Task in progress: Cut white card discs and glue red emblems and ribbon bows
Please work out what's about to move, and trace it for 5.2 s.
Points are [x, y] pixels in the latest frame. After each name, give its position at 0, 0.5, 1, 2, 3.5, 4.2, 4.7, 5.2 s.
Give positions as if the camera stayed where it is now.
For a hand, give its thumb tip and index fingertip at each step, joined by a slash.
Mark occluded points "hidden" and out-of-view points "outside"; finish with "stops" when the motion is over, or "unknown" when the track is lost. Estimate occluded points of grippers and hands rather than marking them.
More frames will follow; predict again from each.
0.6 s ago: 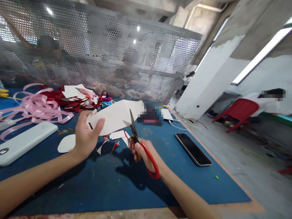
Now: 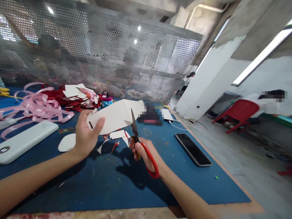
scissors with red and yellow handles: [139, 142] [138, 143] [140, 141] [144, 137] [133, 148] [135, 148] [137, 152] [136, 152]
white card piece: [115, 117] [115, 117] [115, 117] [120, 132] [100, 119] [101, 121] [114, 137] [114, 137]
left hand: [105, 117]/[96, 114] [105, 118]/[96, 115] [106, 118]/[97, 116] [116, 130]/[112, 125] [107, 125]/[104, 133] [109, 126]/[102, 138] [119, 143]/[116, 147] [120, 143]/[118, 149]
right hand: [134, 141]/[132, 150] [133, 142]/[132, 150] [133, 142]/[139, 154] [139, 135]/[143, 151] [130, 158]/[130, 153] [127, 151]/[140, 156] [122, 164]/[129, 151] [122, 158]/[135, 159]

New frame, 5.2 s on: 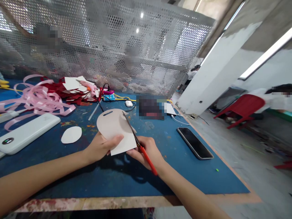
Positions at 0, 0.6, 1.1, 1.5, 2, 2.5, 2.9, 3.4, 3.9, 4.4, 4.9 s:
scissors with red and yellow handles: [139, 145] [143, 137] [142, 135] [142, 137] [141, 137] [141, 137] [141, 137] [141, 138] [141, 138] [150, 126] [153, 126]
white card piece: [117, 130] [122, 119] [118, 117] [117, 115] [117, 116] [116, 116] [116, 115] [122, 129] [121, 130] [118, 127] [112, 120]
left hand: [123, 136]/[121, 142] [120, 125]/[120, 121] [112, 116]/[116, 110] [110, 114]/[114, 104] [110, 114]/[114, 106] [110, 114]/[113, 104] [115, 118]/[119, 120] [123, 131]/[121, 144] [124, 134]/[123, 143] [122, 132]/[121, 138] [114, 126]/[114, 128]
right hand: [125, 150]/[138, 151] [132, 139]/[143, 146] [132, 142]/[141, 143] [132, 140]/[142, 144] [132, 140]/[142, 145] [132, 137]/[145, 146] [133, 137]/[148, 146] [130, 146]/[136, 144] [132, 137]/[142, 148] [146, 122]/[147, 137] [151, 121]/[149, 134]

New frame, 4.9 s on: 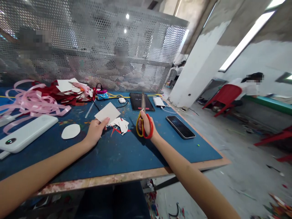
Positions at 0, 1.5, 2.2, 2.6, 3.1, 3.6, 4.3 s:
scissors with red and yellow handles: [144, 114] [140, 120] [129, 128] [131, 128] [130, 128] [131, 123] [126, 127]
white card piece: [108, 114] [107, 114] [110, 118] [109, 117] [105, 115] [111, 118] [121, 140]
left hand: [110, 118]/[110, 120] [112, 119]/[109, 114] [116, 122]/[116, 119] [113, 121]/[114, 121] [106, 120]/[106, 118] [112, 122]/[112, 117] [119, 138]/[117, 142]
right hand: [141, 110]/[141, 122] [130, 119]/[133, 123] [119, 132]/[128, 130] [121, 132]/[131, 133] [121, 130]/[133, 135] [122, 128]/[133, 130] [120, 129]/[130, 132]

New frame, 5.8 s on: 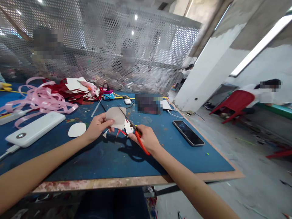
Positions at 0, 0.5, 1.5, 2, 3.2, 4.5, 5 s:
scissors with red and yellow handles: [136, 131] [134, 133] [134, 134] [140, 120] [120, 122] [131, 121] [127, 123]
white card piece: [116, 117] [112, 117] [114, 128] [112, 125] stops
left hand: [114, 121]/[115, 120] [111, 120]/[111, 118] [112, 128]/[116, 127] [114, 122]/[115, 114] [117, 120]/[113, 126] [121, 120]/[119, 131] [117, 121]/[115, 130]
right hand: [127, 133]/[137, 136] [126, 134]/[136, 139] [124, 139]/[134, 135] [141, 117]/[138, 133] [130, 120]/[125, 128] [131, 121]/[138, 130] [125, 126]/[133, 132]

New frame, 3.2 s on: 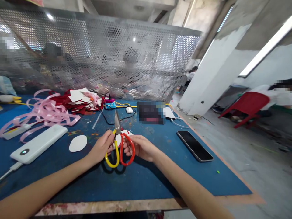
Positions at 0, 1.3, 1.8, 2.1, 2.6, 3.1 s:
scissors with red and yellow handles: [119, 137] [130, 136] [126, 138] [125, 140] [143, 144] [157, 141]
left hand: [116, 135]/[112, 141] [119, 136]/[117, 147] [116, 136]/[114, 146] [118, 142]/[117, 147] [135, 147]/[129, 156] [153, 136]/[150, 146]
right hand: [128, 136]/[124, 144] [130, 138]/[137, 146] [124, 143]/[132, 148] [124, 148]/[127, 141] [153, 129]/[147, 143] [152, 119]/[153, 126]

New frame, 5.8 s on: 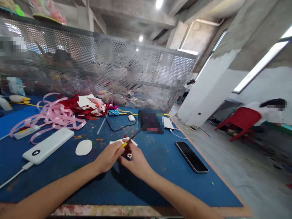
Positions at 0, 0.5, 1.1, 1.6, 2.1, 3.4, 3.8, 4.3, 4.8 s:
scissors with red and yellow handles: [128, 144] [151, 135] [157, 132] [138, 146] [136, 151] [136, 153] [136, 154] [137, 151] [136, 151]
white card piece: [113, 143] [113, 143] [114, 144] [116, 134] [119, 137] [119, 143] [119, 143] [117, 142] [114, 141]
left hand: [125, 148]/[122, 154] [136, 134]/[136, 138] [117, 140]/[118, 136] [116, 132]/[113, 124] [119, 136]/[116, 135] [120, 140]/[114, 142] [119, 139]/[113, 143] [118, 139]/[113, 140] [116, 138]/[112, 138]
right hand: [123, 154]/[121, 145] [137, 137]/[141, 132] [148, 131]/[147, 136] [131, 147]/[137, 142] [128, 152]/[137, 151] [126, 159]/[133, 148] [127, 160]/[133, 151] [127, 158]/[137, 151] [129, 154]/[138, 152]

